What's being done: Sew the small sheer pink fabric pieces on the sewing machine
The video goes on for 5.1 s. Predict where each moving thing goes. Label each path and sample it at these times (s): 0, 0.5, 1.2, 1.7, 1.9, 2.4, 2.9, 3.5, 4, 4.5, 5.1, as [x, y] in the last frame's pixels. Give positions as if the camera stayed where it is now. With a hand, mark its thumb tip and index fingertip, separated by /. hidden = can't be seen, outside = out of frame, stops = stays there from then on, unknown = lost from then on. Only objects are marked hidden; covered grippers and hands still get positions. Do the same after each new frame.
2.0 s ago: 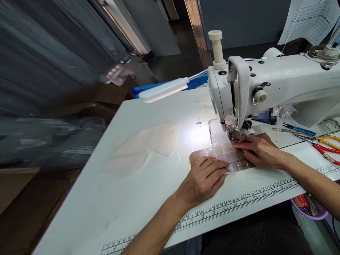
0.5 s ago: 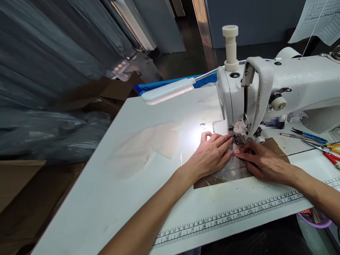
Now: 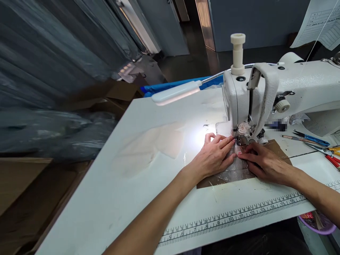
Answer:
sheer pink fabric piece: [234, 156] [235, 154] [235, 155] [231, 151] [232, 148] [233, 148] [231, 146] [230, 145] [231, 145] [229, 144] [228, 141]
left hand: [235, 153]/[237, 142] [236, 154]/[236, 154] [236, 154]/[236, 147] [230, 146]/[231, 141] [235, 162]/[238, 160] [234, 161]/[237, 163] [236, 159]/[237, 162] [235, 162]/[238, 164] [238, 162]/[240, 165] [236, 163]/[236, 168] [236, 166]/[237, 159]
right hand: [249, 162]/[236, 158] [249, 161]/[236, 157] [247, 160]/[235, 153] [253, 152]/[241, 148] [254, 152]/[242, 149] [250, 158]/[241, 155] [250, 148]/[247, 148] [247, 154]/[237, 147] [247, 155]/[237, 148] [248, 158]/[238, 155] [244, 157]/[236, 150]

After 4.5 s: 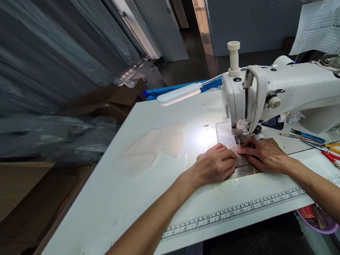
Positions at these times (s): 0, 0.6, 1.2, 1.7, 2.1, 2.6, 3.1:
sheer pink fabric piece: [228, 142] [227, 140] [227, 136] [225, 133] [224, 131] [222, 125] [210, 96]
left hand: [235, 160]/[236, 165] [235, 163]/[236, 157] [235, 161]/[237, 148] [235, 161]/[234, 146] [236, 159]/[235, 143] [227, 140]/[228, 134] [213, 102]/[215, 105]
right hand: [247, 155]/[237, 154] [243, 154]/[236, 149] [244, 154]/[236, 148] [249, 142]/[248, 147] [248, 138]/[247, 145] [250, 146]/[246, 145] [251, 145]/[245, 142]

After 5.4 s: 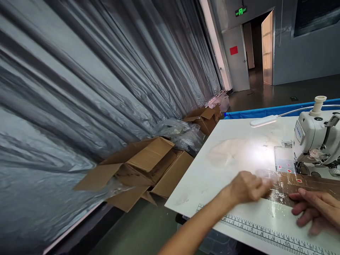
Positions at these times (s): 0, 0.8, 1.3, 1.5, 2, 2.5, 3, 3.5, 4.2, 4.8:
sheer pink fabric piece: [266, 177] [314, 220] [319, 228] [311, 230] [293, 173] [297, 177] [297, 189] [284, 182] [283, 178] [284, 179]
sheer pink fabric piece: [255, 164] [239, 154] [233, 153] hidden hidden hidden hidden hidden hidden hidden
left hand: [265, 185]/[272, 185] [236, 144]/[234, 150] [221, 143]/[225, 138] [290, 214]/[313, 193] [282, 160]/[284, 158] unknown
right hand: [300, 187]/[289, 200] [313, 212]/[298, 205] [316, 225]/[295, 213] [311, 243]/[290, 225] [315, 179]/[322, 185] [321, 185]/[320, 183] [299, 185]/[296, 180] [303, 188]/[290, 181] [305, 184]/[292, 175] [306, 184]/[292, 175]

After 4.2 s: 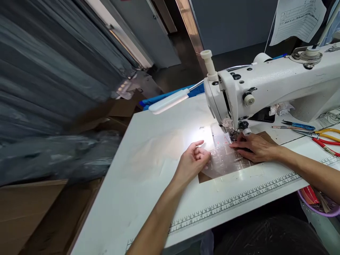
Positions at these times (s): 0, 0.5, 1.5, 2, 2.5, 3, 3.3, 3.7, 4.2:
sheer pink fabric piece: [220, 154] [221, 155] [222, 155] [229, 150] [228, 151] [229, 150] [229, 150] [230, 149] [229, 147]
left hand: [213, 153]/[205, 141] [214, 151]/[205, 141] [212, 150]/[205, 140] [228, 148]/[230, 144] [229, 147]/[230, 138] [229, 149]/[232, 139] [229, 150]/[232, 139] [230, 150]/[231, 139] [231, 152]/[231, 150]
right hand: [237, 151]/[228, 147] [238, 150]/[228, 147] [242, 155]/[231, 156] [242, 155]/[231, 156] [240, 152]/[231, 152] [240, 152]/[230, 154] [240, 153]/[231, 154] [241, 152]/[232, 153] [241, 152]/[232, 151]

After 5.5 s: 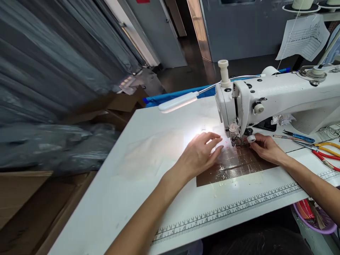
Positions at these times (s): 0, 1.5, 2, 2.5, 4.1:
sheer pink fabric piece: [222, 147] [225, 147] [225, 147] [225, 144] [220, 135]
left hand: [222, 147]/[224, 142] [232, 161]/[234, 165] [233, 162]/[235, 165] [232, 165]/[234, 163] [231, 160]/[231, 146]
right hand: [250, 142]/[241, 143] [244, 154]/[233, 150] [244, 154]/[232, 153] [242, 155]/[233, 152] [245, 137]/[251, 145]

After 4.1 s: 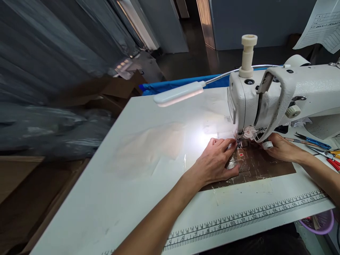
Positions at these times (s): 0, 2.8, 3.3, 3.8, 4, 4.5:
sheer pink fabric piece: hidden [157, 143] [164, 147] [144, 160] [204, 174] [238, 176]
left hand: [238, 164]/[238, 148] [126, 141]/[129, 139] [163, 148]/[163, 150] [141, 177]/[141, 181] [195, 199]/[200, 201] [220, 189]/[221, 170]

